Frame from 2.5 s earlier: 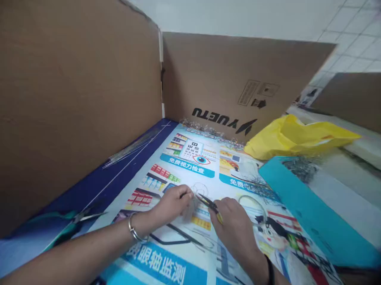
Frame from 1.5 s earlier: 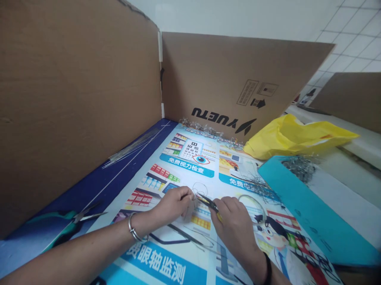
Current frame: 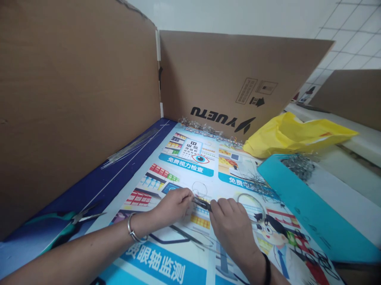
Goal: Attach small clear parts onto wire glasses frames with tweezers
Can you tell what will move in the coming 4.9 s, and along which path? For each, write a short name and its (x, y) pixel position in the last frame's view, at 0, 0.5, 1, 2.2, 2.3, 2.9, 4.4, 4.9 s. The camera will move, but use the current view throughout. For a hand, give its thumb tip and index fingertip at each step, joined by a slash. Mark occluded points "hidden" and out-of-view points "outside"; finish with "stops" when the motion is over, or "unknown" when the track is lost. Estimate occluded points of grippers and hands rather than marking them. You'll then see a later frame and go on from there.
yellow-handled needle-nose pliers: (210, 208) (210, 208) (210, 209) (210, 209) (210, 209) (210, 210) (209, 220) (210, 217)
left hand: (191, 198)/(189, 207) (190, 198)/(190, 207) (191, 198)/(190, 209) (193, 198)/(188, 209) (193, 198)/(188, 209) (191, 203)/(189, 209) (187, 204)/(186, 210) (193, 206)/(188, 211)
right hand: (212, 209)/(212, 210) (211, 209)/(211, 208) (211, 209)/(213, 213) (213, 210)/(213, 213) (214, 211)/(213, 212) (213, 210)/(212, 214) (210, 220)/(211, 224) (213, 217)/(212, 217)

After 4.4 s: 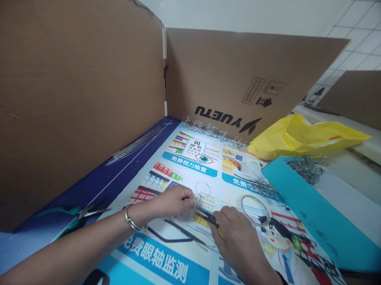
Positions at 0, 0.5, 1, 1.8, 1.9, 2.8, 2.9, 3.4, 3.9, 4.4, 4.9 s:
left hand: (191, 203)/(190, 210) (197, 206)/(192, 211) (202, 206)/(195, 212) (202, 206)/(196, 212) (202, 205)/(195, 212) (196, 207)/(196, 213) (196, 208)/(196, 213) (200, 208)/(195, 216) (199, 208)/(195, 213) (199, 208)/(193, 214) (197, 207)/(191, 214)
right hand: (214, 221)/(215, 225) (217, 218)/(215, 218) (218, 217)/(215, 216) (218, 218)/(214, 215) (217, 218)/(214, 215) (216, 216)/(213, 210) (216, 216)/(213, 211) (215, 217)/(212, 212) stops

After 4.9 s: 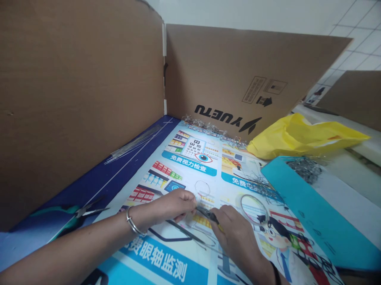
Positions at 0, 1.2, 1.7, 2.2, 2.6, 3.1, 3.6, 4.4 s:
left hand: (196, 206)/(190, 214) (193, 212)/(191, 217) (196, 210)/(192, 216) (200, 205)/(195, 213) (200, 205)/(197, 211) (193, 205)/(194, 210) (196, 207)/(195, 211) (198, 196)/(195, 202)
right hand: (214, 218)/(211, 214) (213, 220)/(210, 217) (214, 220)/(210, 215) (213, 219)/(209, 216) (211, 217)/(211, 221) (211, 217)/(213, 222) (211, 218)/(210, 220) (208, 219)/(212, 215)

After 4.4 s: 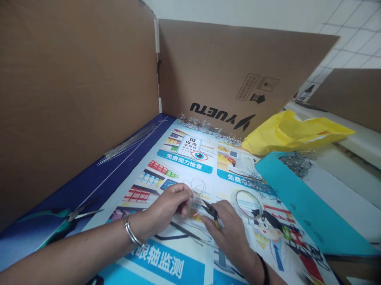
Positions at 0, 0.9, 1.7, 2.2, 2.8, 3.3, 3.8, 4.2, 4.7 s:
left hand: (193, 194)/(191, 199) (195, 199)/(190, 204) (193, 193)/(190, 200) (195, 200)/(193, 209) (198, 203)/(196, 209) (197, 203)/(193, 214) (198, 207)/(195, 216) (197, 204)/(195, 214) (191, 195)/(195, 208)
right hand: (204, 216)/(208, 212) (210, 210)/(215, 216) (210, 212)/(215, 222) (213, 213)/(218, 222) (210, 218)/(215, 227) (204, 222)/(210, 226) (211, 213)/(213, 219) (213, 220)/(219, 229) (212, 221)/(222, 230)

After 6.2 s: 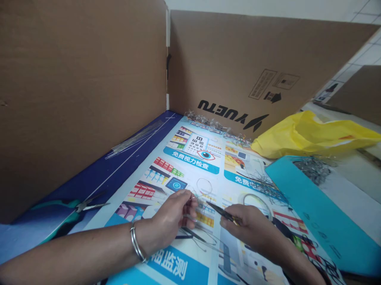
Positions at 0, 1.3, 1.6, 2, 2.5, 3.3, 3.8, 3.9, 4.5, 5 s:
yellow-handled needle-nose pliers: (226, 215) (230, 217) (230, 217) (230, 217) (227, 220) (222, 220) (222, 217) (221, 218) (219, 224) (215, 224)
thin wire glasses frame: (201, 201) (205, 203) (205, 203) (205, 205) (205, 205) (207, 207) (206, 209) (206, 209) (202, 209) (202, 209)
left hand: (193, 190)/(195, 201) (201, 199)/(203, 207) (203, 207)/(202, 196) (200, 217)/(205, 211) (210, 211)/(202, 218) (212, 214)/(205, 220) (209, 216)/(203, 219) (207, 215)/(202, 219) (200, 212)/(197, 217) (201, 215)/(197, 219)
right hand: (223, 218)/(233, 229) (226, 221)/(236, 233) (225, 221)/(236, 232) (226, 221)/(237, 233) (223, 224)/(236, 234) (219, 225)/(231, 234) (216, 220)/(227, 233) (216, 220)/(225, 234) (219, 227)/(218, 229) (220, 226)/(217, 225)

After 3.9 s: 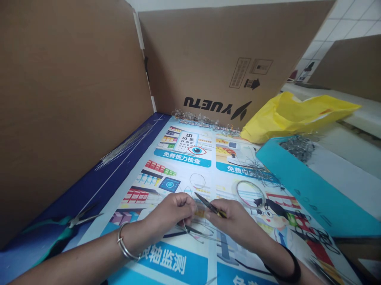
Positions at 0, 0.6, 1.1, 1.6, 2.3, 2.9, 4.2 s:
yellow-handled needle-nose pliers: (213, 208) (213, 214) (210, 215) stops
left hand: (198, 208)/(195, 213) (191, 206)/(189, 211) (193, 208)/(190, 213) (190, 209)/(189, 213) (185, 213)/(187, 215) (186, 213)/(187, 215) (191, 213)/(188, 214)
right hand: (208, 211)/(218, 223) (213, 218)/(213, 219) (214, 216)/(212, 216) (216, 217)/(212, 217) stops

